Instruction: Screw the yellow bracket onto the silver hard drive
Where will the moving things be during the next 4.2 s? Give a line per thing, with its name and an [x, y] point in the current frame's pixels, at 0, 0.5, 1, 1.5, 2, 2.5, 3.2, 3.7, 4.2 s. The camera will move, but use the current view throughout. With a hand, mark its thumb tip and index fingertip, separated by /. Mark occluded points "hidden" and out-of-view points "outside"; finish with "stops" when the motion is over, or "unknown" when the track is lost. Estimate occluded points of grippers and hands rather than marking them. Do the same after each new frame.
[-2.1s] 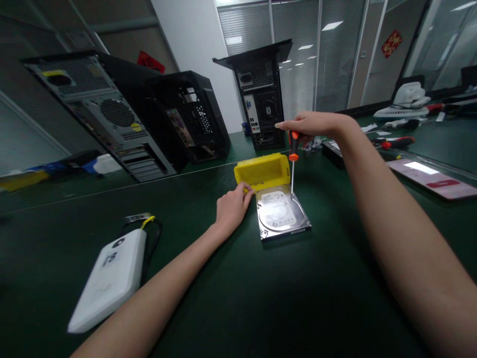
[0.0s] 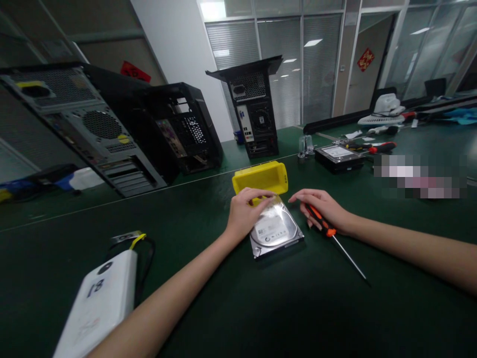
orange and black screwdriver: [331, 233] [329, 230] [320, 230] [318, 227] [319, 227] [321, 228] [322, 228] [324, 228] [326, 229]
left hand: [271, 199]/[273, 196] [290, 207]/[293, 197] [287, 207]/[286, 187] [284, 199]/[283, 184] [276, 192]/[281, 191] [276, 195]/[283, 193] stops
right hand: [299, 197]/[290, 202] [299, 195]/[292, 199] [289, 206]/[288, 205] [288, 203]/[288, 206] [286, 207]/[287, 209] [288, 208]/[289, 210] [287, 210]/[286, 211] [290, 209]/[285, 208] [296, 210]/[283, 206]

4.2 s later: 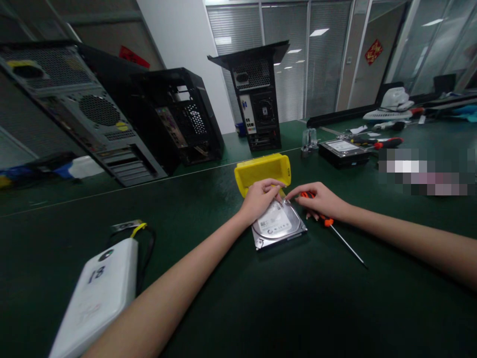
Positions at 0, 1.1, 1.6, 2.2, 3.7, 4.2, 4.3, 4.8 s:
orange and black screwdriver: [329, 223] [329, 223] [329, 223] [329, 223] [324, 171] [292, 165] stops
left hand: [279, 189]/[286, 187] [280, 189]/[287, 187] [280, 189]/[286, 187] [280, 189]/[286, 187] [284, 198]/[289, 199] [288, 195]/[294, 201] stops
right hand: [299, 203]/[285, 199] [299, 201]/[287, 200] [299, 202]/[286, 200] [299, 202]/[286, 199] [323, 154]/[322, 136] [284, 151]/[286, 136] [284, 152]/[287, 138] [285, 155]/[283, 139]

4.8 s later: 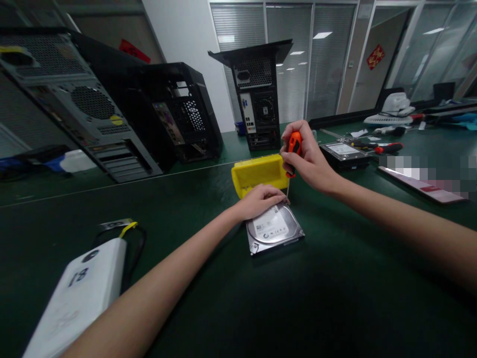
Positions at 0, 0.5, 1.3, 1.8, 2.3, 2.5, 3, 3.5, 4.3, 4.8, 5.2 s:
orange and black screwdriver: [291, 169] [292, 171] [291, 170] [286, 170] [286, 171] [286, 172] [289, 169] [293, 169] [300, 173] [349, 195] [349, 191]
left hand: [285, 198]/[291, 205] [284, 205]/[290, 205] [286, 205]/[290, 204] [287, 205]/[291, 205] [287, 204]/[291, 204] [287, 205]/[291, 204] [288, 203]/[290, 204] [286, 202]/[291, 203] [286, 203]/[292, 204] [292, 203]/[291, 204] [295, 206]/[291, 206]
right hand: [285, 157]/[283, 141] [285, 157]/[285, 140] [284, 156]/[282, 139] [277, 158]/[273, 139] [277, 158]/[272, 139] [276, 158]/[271, 139] [279, 155]/[276, 135] [285, 154]/[284, 136] [290, 160]/[290, 146] [349, 178]/[355, 156] [345, 178]/[348, 147]

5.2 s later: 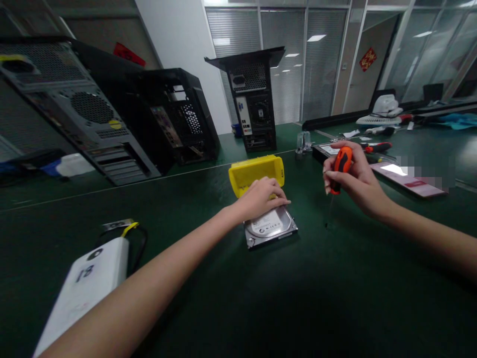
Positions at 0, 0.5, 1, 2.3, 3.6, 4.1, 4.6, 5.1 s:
left hand: [289, 203]/[286, 204] [306, 226]/[295, 220] [312, 216]/[310, 209] [293, 225]/[293, 213] [300, 231]/[302, 226] [299, 231]/[298, 226] [298, 231]/[297, 225] [299, 232]/[301, 225]
right hand: [331, 176]/[333, 148] [334, 178]/[335, 149] [335, 176]/[337, 149] [333, 183]/[336, 150] [331, 185]/[335, 151] stops

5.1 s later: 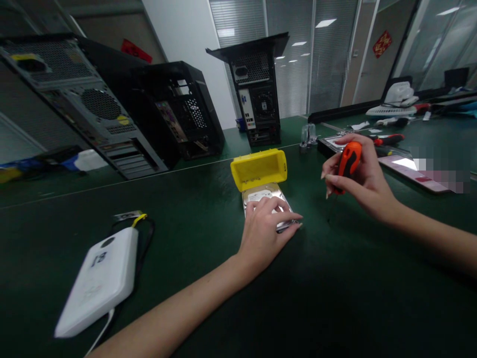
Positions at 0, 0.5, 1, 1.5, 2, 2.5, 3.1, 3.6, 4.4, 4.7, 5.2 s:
orange and black screwdriver: [339, 187] [339, 188] [339, 187] [339, 187] [339, 189] [339, 188] [335, 181] [323, 179] [300, 178] [297, 180] [296, 184]
left hand: [298, 226]/[301, 219] [298, 223]/[300, 220] [298, 224]/[304, 216] [300, 226]/[305, 220] [311, 236]/[310, 235] [303, 229]/[307, 225] [292, 214]/[297, 211] [295, 216]/[297, 215] [297, 217]/[296, 214] [299, 219]/[297, 217] [298, 220]/[297, 218]
right hand: [330, 181]/[336, 145] [329, 182]/[336, 146] [329, 182]/[336, 145] [329, 182]/[336, 146] [329, 183]/[336, 147] [329, 183]/[336, 146] [331, 174]/[329, 139] [336, 168]/[346, 134] [300, 170]/[295, 125] [292, 170]/[284, 126] [294, 175]/[285, 130]

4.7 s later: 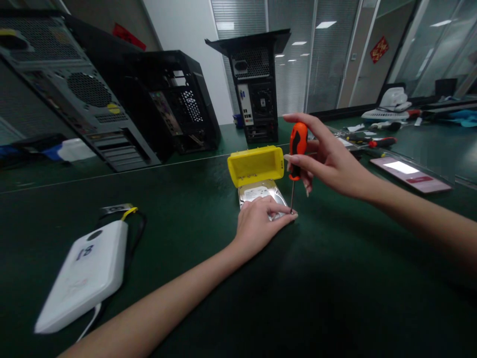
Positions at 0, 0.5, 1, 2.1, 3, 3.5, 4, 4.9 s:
left hand: [295, 216]/[292, 214] [294, 217]/[292, 214] [291, 208]/[292, 213] [287, 204]/[291, 214] [288, 205]/[291, 214] [286, 206]/[291, 214] [288, 209]/[290, 218] [289, 214]/[291, 216]
right hand: [291, 165]/[284, 121] [292, 170]/[285, 125] [294, 171]/[285, 126] [298, 175]/[287, 129] [299, 175]/[290, 128] stops

